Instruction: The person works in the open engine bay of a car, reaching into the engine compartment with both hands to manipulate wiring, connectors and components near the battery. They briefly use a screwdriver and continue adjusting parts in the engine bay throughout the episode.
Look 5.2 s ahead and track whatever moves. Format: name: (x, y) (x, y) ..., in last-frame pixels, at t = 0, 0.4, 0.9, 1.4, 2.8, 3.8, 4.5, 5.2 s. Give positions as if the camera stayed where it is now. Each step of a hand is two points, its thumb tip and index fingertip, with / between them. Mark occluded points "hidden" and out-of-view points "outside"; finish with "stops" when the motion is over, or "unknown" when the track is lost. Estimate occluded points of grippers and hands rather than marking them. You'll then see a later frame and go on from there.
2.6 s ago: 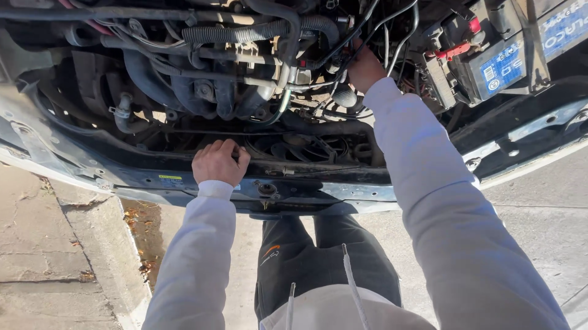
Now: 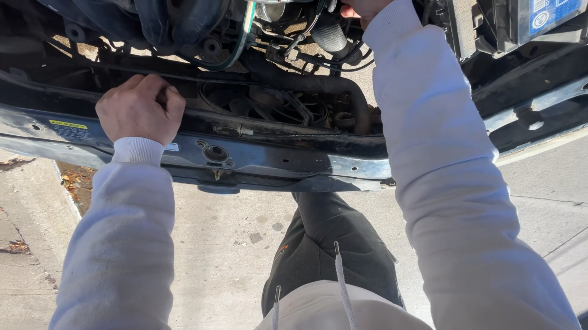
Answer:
red and black screwdriver: (346, 10) outside outside hidden hidden hidden hidden outside
left hand: (164, 89)/(162, 98) (165, 87)/(161, 100) (165, 89)/(162, 98) (165, 88)/(161, 101) (162, 87)/(159, 99) (157, 86)/(154, 96) (134, 71)/(139, 75) (146, 72)/(153, 79)
right hand: outside (363, 31)/(360, 35) (360, 7)/(357, 12) outside unknown

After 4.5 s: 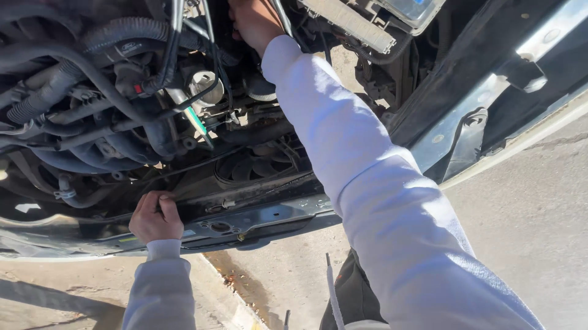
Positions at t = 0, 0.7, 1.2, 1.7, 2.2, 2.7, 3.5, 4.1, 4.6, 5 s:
red and black screwdriver: hidden (252, 53) (288, 49) (281, 42) (273, 33) (261, 21) hidden hidden hidden hidden
left hand: (163, 198)/(169, 197) (171, 194)/(179, 194) (182, 195)/(183, 202) (185, 193)/(185, 199) (188, 194)/(188, 204) (186, 194)/(187, 201) (183, 196)/(185, 203) (182, 196)/(184, 202) (180, 193)/(182, 197) (183, 190)/(184, 195)
right hand: outside/(228, 7) (225, 5)/(230, 17) (268, 22)/(275, 18) (270, 38)/(274, 29) (276, 45)/(279, 29) outside/(239, 11) (265, 51)/(257, 25) (237, 3)/outside outside outside

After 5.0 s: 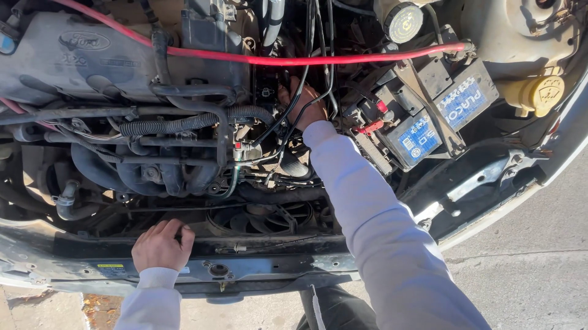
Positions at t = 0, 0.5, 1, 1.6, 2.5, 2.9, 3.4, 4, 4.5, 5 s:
left hand: (184, 224)/(180, 230) (184, 226)/(181, 231) (185, 226)/(183, 231) (186, 226)/(184, 230) (186, 227)/(183, 232) (187, 227)/(184, 232) (193, 230)/(190, 233) (201, 228)/(197, 235) stops
right hand: (283, 89)/(290, 89) (283, 86)/(290, 84) (284, 93)/(285, 93) (287, 109)/(288, 99) (290, 126)/(291, 107) (291, 123)/(291, 107) (293, 104)/(297, 101) (312, 95)/(309, 80) (323, 80)/(313, 71) (324, 73)/(311, 68)

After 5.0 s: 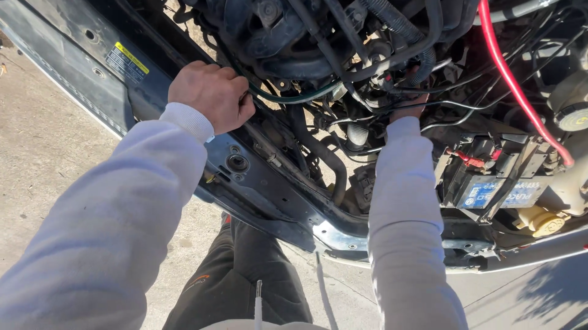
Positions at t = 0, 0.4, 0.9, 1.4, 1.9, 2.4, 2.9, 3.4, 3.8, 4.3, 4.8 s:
right hand: (418, 85)/(410, 70) (399, 87)/(405, 76) (411, 76)/(404, 68) (404, 75)/(408, 63) (413, 78)/(408, 67) (413, 81)/(411, 68) (408, 90)/(405, 78) (419, 79)/(411, 66) (414, 85)/(411, 71) (413, 79)/(412, 68) (410, 91)/(412, 80)

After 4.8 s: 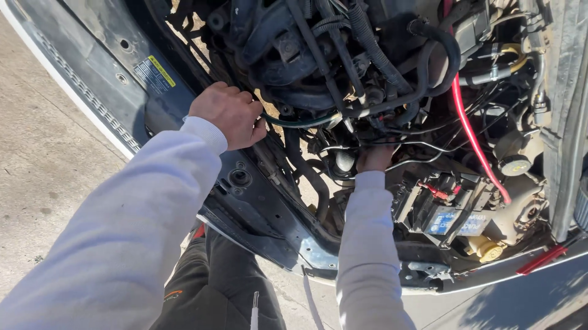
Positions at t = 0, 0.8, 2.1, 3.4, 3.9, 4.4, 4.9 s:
left hand: (263, 123)/(243, 120) (258, 122)/(242, 120) (257, 116)/(239, 118) (255, 119)/(239, 119) (258, 118)/(243, 117) (256, 118)/(241, 117) (253, 114)/(237, 114)
right hand: (388, 136)/(391, 128) (387, 133)/(389, 124) (384, 129)/(386, 121) (380, 129)/(380, 120) (370, 136)/(377, 126) (379, 135)/(379, 124) (377, 129)/(377, 122)

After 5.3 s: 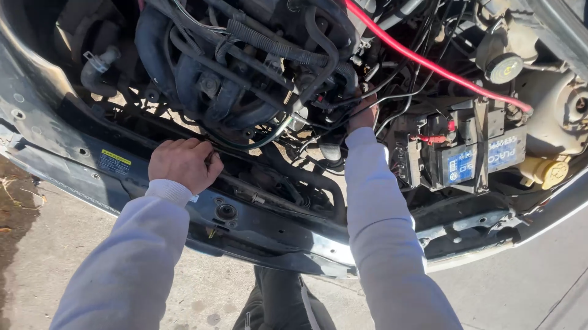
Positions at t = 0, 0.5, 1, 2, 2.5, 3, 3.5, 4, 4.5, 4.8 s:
right hand: (359, 91)/(353, 83) (345, 102)/(347, 86) (355, 99)/(353, 90) (345, 85)/(340, 82) (340, 88)/(337, 87) (338, 86)/(334, 82) (340, 84)/(337, 81) (340, 88)/(338, 86) (335, 87)/(332, 86) (340, 85)/(333, 84)

